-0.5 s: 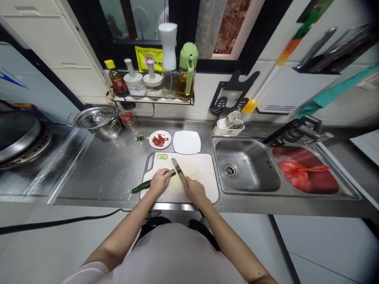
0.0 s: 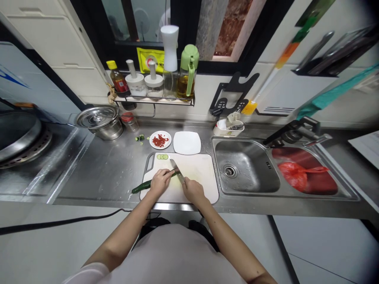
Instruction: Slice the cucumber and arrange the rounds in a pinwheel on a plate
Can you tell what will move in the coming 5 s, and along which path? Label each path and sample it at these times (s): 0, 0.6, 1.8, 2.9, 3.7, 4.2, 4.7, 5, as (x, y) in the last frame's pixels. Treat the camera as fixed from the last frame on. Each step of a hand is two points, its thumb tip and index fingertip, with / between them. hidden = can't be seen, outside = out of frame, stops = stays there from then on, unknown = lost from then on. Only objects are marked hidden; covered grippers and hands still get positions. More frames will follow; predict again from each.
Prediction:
kitchen knife with black handle: (181, 177) (180, 176) (179, 177) (180, 180) (181, 180) (187, 180) (191, 179) (195, 181)
left hand: (170, 176)/(175, 171) (171, 176)/(175, 172) (171, 175)/(175, 172) (171, 175)/(175, 171) (171, 175)/(175, 172) (170, 172)/(172, 169) (176, 166)/(177, 164) (181, 170)/(181, 167)
right hand: (185, 182)/(185, 183) (184, 179)/(183, 181) (184, 182)/(183, 183) (185, 186)/(184, 186) (186, 186)/(185, 187) (191, 184)/(191, 185) (195, 183)/(195, 182) (195, 183)/(194, 177)

